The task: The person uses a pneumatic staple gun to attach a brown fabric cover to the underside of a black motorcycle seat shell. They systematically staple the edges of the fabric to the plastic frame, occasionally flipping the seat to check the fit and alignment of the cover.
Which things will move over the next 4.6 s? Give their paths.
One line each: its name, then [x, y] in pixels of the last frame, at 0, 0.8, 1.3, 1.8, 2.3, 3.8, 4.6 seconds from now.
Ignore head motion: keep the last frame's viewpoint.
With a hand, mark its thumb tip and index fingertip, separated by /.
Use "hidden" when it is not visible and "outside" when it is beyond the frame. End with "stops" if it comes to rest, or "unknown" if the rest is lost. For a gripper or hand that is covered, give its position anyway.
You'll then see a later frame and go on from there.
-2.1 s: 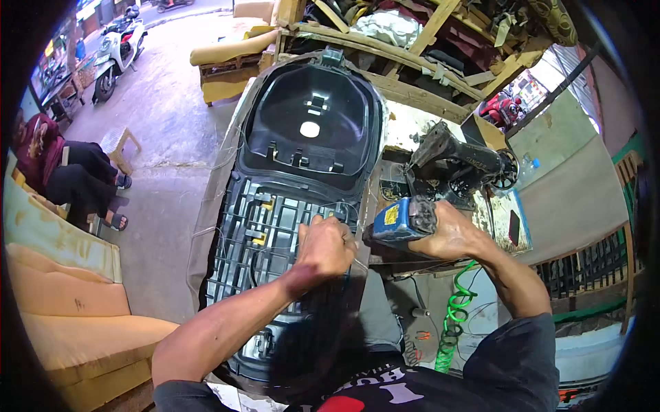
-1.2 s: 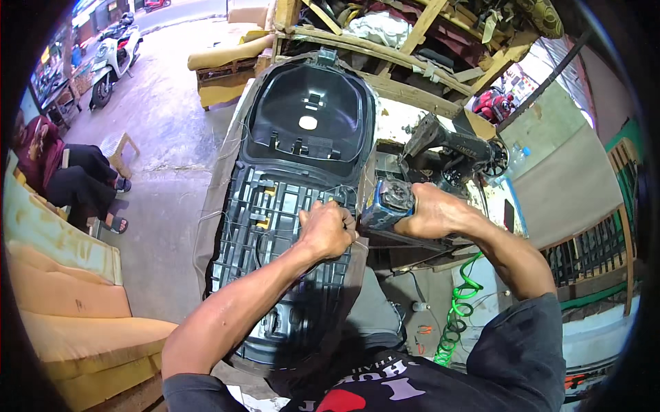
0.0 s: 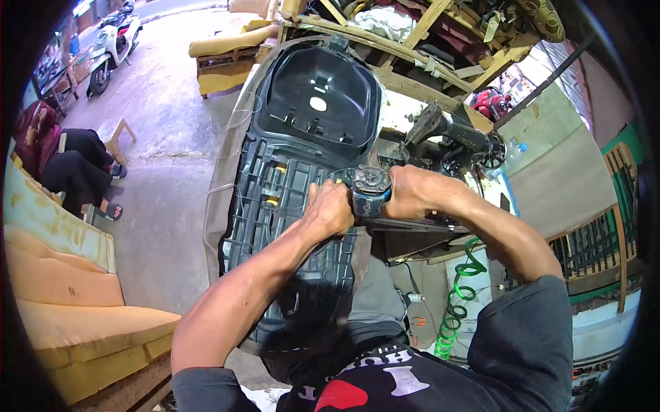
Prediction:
black motorcycle seat with brown cover: [299, 177] [301, 171] [301, 173] [300, 166] [298, 170] [315, 177] [318, 160]
blue pneumatic staple gun: [371, 194] [375, 193] [370, 195] [375, 206] [440, 187] [459, 189] [459, 189]
left hand: [343, 212]/[343, 206] [344, 214]/[354, 201] [343, 216]/[350, 204] [340, 209]/[349, 204] [351, 207]/[346, 201] [345, 290]/[337, 285] [381, 258]/[367, 254]
right hand: [388, 210]/[398, 202] [390, 213]/[404, 202] [384, 210]/[390, 203] [385, 218]/[391, 207] [447, 202]/[454, 196] [363, 286]/[359, 279] [423, 202]/[431, 188]

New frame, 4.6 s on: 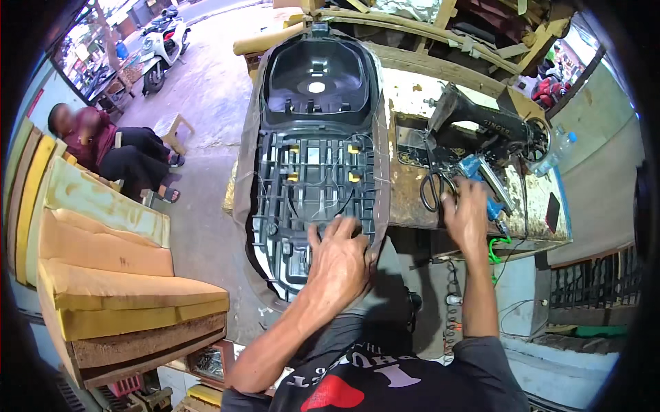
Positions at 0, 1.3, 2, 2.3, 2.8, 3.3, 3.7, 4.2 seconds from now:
black motorcycle seat with brown cover: [312, 152] [318, 146] [321, 147] [318, 149] [321, 148] [319, 148] [317, 154] [330, 157]
blue pneumatic staple gun: [483, 183] [400, 266] [402, 238] [411, 234] [391, 243] [376, 252] [413, 246] [411, 269]
left hand: [373, 255]/[360, 249] [373, 248]/[367, 245] [367, 246]/[360, 241] [367, 245]/[361, 240] [358, 249]/[354, 243] [354, 250]/[357, 238] [355, 278]/[342, 269] [367, 278]/[358, 270]
right hand: [445, 198]/[456, 182] [408, 281]/[410, 252] [414, 257]/[432, 249] [418, 255]/[434, 246] [408, 262]/[431, 257] [395, 270]/[422, 259] [418, 265]/[434, 249] [420, 291]/[436, 278]

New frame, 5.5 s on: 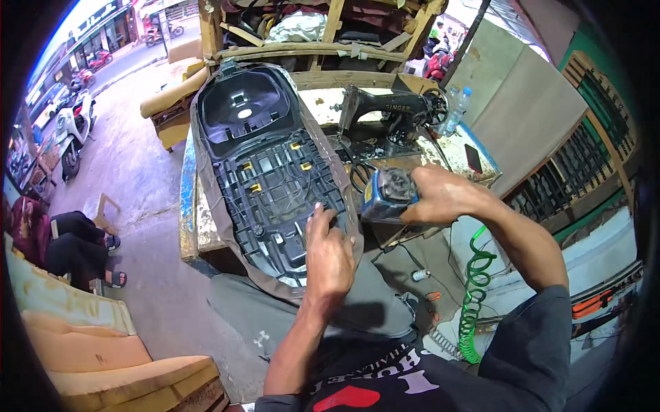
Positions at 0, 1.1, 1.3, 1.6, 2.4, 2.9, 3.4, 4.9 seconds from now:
blue pneumatic staple gun: [390, 196] [366, 200] [364, 213] [358, 219] [394, 222] [367, 221] [356, 199] [341, 216]
left hand: [350, 235]/[344, 236] [345, 239]/[341, 230] [344, 241]/[338, 230] [347, 247]/[337, 229] [339, 277]/[352, 249] [348, 272]/[352, 247] [347, 259]/[347, 243] [343, 274]/[333, 260]
right hand: [407, 216]/[418, 196] [387, 214]/[398, 203] [386, 227]/[399, 215] [378, 232]/[391, 223] [407, 242]/[415, 234] [379, 234]/[396, 224] [369, 216]/[388, 204] [363, 240]/[384, 238]

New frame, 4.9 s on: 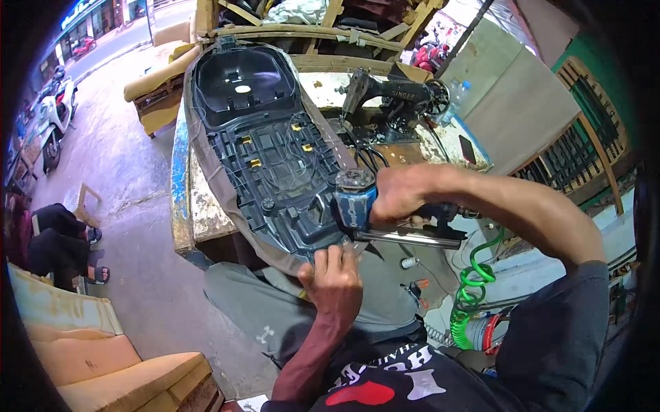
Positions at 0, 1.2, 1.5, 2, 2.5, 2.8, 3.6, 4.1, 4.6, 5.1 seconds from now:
black motorcycle seat with brown cover: [268, 144] [257, 159] [256, 156] [256, 154] [258, 157] [251, 154] [239, 157] [246, 149] [360, 153] [318, 302]
blue pneumatic staple gun: [358, 200] [363, 189] [344, 181] [356, 154] [345, 161] [328, 165] [385, 140] [400, 149] stops
left hand: [354, 261]/[345, 246] [354, 239]/[346, 222] [353, 241]/[344, 220] [352, 221]/[341, 214] [358, 234]/[347, 222] [345, 231]/[339, 223] [151, 189]/[161, 184] [150, 167]/[167, 156] [470, 107]/[349, 32] [398, 358]/[400, 356]
right hand: [382, 225]/[401, 223] [384, 191]/[372, 177] [369, 184]/[376, 176] [374, 166]/[380, 156] [366, 170]/[370, 164] [355, 171]/[364, 164] [388, 153]/[395, 133] [352, 180]/[347, 161] [359, 151]/[320, 139] [341, 226]/[297, 216]

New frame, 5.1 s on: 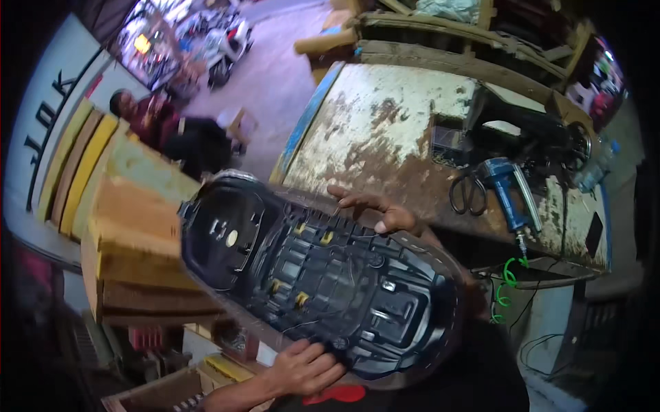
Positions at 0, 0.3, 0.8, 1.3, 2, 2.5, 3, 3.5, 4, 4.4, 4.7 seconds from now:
black motorcycle seat with brown cover: [315, 276] [300, 284] [299, 260] [294, 259] [289, 257] [279, 260] [276, 257] [294, 259] [291, 260] [303, 268] [302, 266]
black scissors: [467, 187] [467, 187] [467, 187] [467, 185] [348, 226] [327, 222] [400, 195] [419, 256] [424, 256] [436, 153] [440, 156]
left hand: [334, 371]/[333, 370] [355, 363]/[342, 352] [318, 230]/[299, 216] [312, 237]/[310, 227] [293, 230]/[296, 232] [293, 236]/[295, 235] [218, 267]/[202, 265] [359, 242]/[358, 244] [339, 254]/[338, 249] [324, 347]/[323, 329] [323, 347]/[316, 339]
right hand: [382, 233]/[341, 203] [378, 264]/[351, 253] [465, 162]/[473, 144] [476, 189]/[479, 174] [351, 240]/[351, 232] [307, 222]/[335, 234] [393, 215]/[395, 202] [407, 265]/[422, 260] [406, 269]/[413, 247] [435, 170]/[438, 142] [396, 252]/[394, 238]

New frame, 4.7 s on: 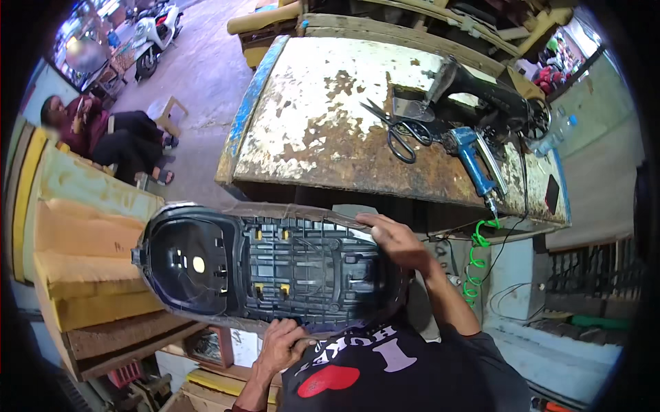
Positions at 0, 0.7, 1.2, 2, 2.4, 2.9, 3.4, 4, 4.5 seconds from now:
black motorcycle seat with brown cover: [270, 266] [316, 271] [306, 277] [308, 293] [330, 291] [302, 285] [276, 284] [273, 295] [267, 298]
blue pneumatic staple gun: [473, 160] [473, 160] [473, 160] [473, 160] [473, 160] [473, 160] [468, 146] [404, 265] [390, 253]
left hand: [314, 344]/[304, 338] [272, 232]/[282, 246] [311, 209]/[323, 236] [334, 236]/[332, 256] [343, 243]/[349, 266] [378, 282]/[363, 293] [366, 255]/[354, 265] [371, 264]/[365, 265] [369, 261]/[361, 266]
right hand: [370, 231]/[361, 217] [405, 194]/[396, 194] [391, 199]/[385, 186] [356, 212]/[363, 220] [412, 216]/[391, 202] [422, 218]/[407, 216] [465, 159]/[477, 136] [402, 280]/[410, 276] [389, 266]/[397, 260]

